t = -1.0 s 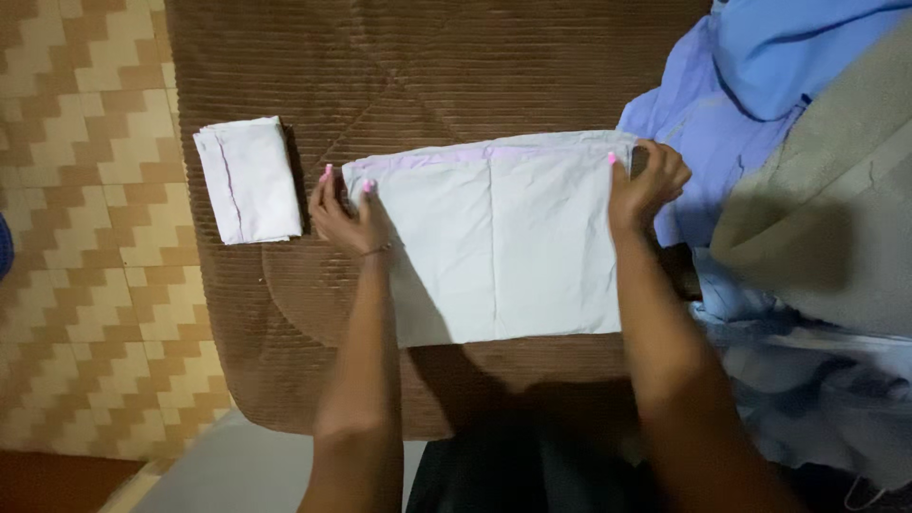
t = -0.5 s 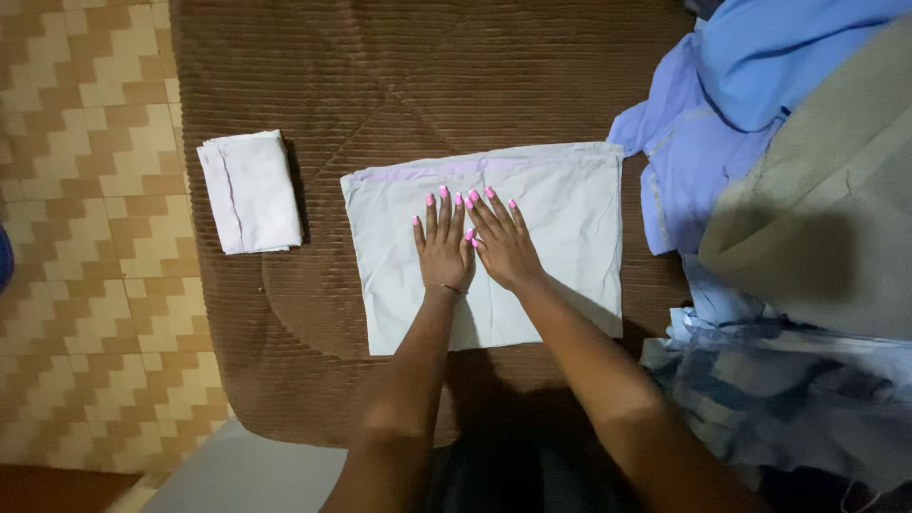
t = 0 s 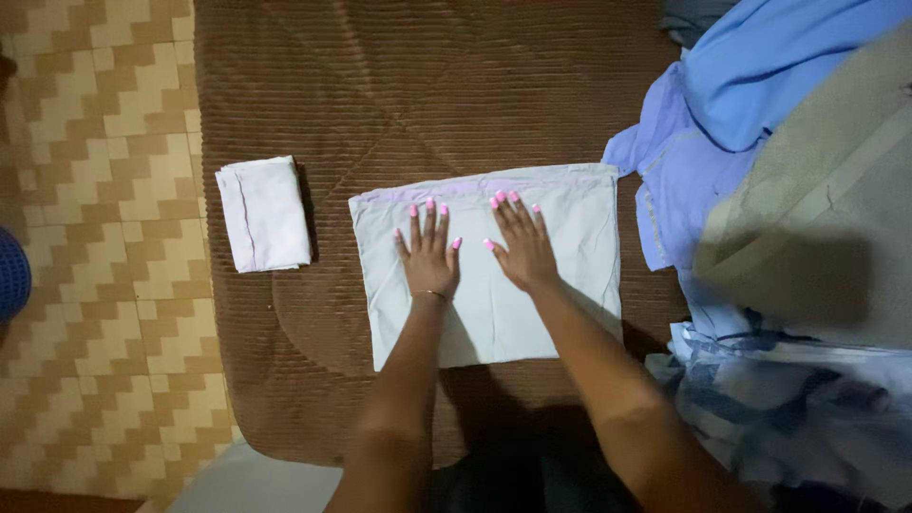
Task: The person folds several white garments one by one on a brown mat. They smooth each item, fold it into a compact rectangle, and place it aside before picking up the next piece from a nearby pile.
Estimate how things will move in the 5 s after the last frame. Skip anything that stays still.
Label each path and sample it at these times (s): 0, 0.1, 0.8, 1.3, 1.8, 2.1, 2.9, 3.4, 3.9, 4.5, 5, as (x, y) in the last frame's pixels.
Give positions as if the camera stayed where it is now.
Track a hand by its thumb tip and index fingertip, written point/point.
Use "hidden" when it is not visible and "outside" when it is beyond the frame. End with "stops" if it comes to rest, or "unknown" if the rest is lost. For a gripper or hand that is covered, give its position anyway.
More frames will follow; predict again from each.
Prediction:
white pillowcase with lilac trim: (489, 268) (489, 268) (489, 268) (489, 268) (489, 268) (489, 268) (489, 268) (489, 268) (489, 268) (489, 366) (487, 325)
left hand: (458, 240)/(444, 207) (446, 237)/(429, 204) (434, 286)/(419, 254) (488, 317)/(473, 281) (417, 314)/(392, 286) (483, 254)/(471, 219) (419, 225)/(402, 189) (409, 337)/(412, 295) (392, 365)/(414, 335) (383, 438)/(410, 412) (362, 355)/(365, 344)
right hand: (488, 242)/(495, 201) (510, 230)/(522, 189) (526, 281)/(544, 245) (490, 322)/(492, 289) (585, 319)/(612, 287) (470, 268)/(474, 229) (560, 201)/(582, 162) (583, 349)/(590, 305) (628, 350)/(603, 326) (620, 451)/(601, 425) (634, 359)/(628, 343)

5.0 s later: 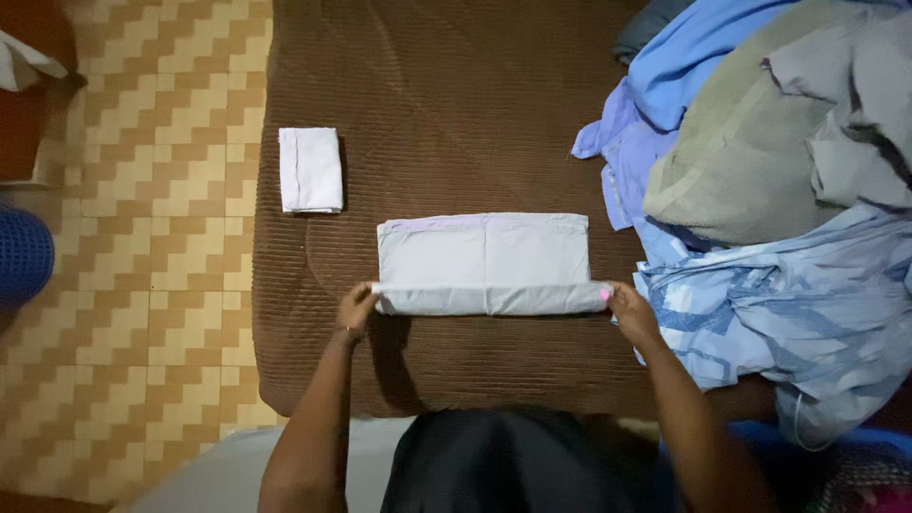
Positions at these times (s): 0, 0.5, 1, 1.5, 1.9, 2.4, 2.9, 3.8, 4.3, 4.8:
white pillowcase with lilac trim: (484, 265) (486, 244) (487, 236) (483, 237) (483, 237) (483, 237) (483, 237) (483, 237) (493, 234) (520, 237)
left hand: (380, 294)/(382, 287) (383, 238)/(377, 232) (383, 216)/(377, 212) (478, 240)/(473, 214) (471, 236)/(460, 209) (427, 226)/(414, 202) (422, 228)/(404, 205) (494, 282)/(483, 252) (564, 253)/(544, 177) (495, 215)/(494, 196)
right hand: (604, 292)/(599, 282) (595, 229)/(597, 223) (585, 207)/(590, 200) (472, 243)/(475, 215) (471, 235)/(475, 207) (523, 220)/(541, 191) (556, 223)/(579, 196) (580, 255)/(600, 245) (567, 248)/(571, 232) (567, 251)/(578, 233)

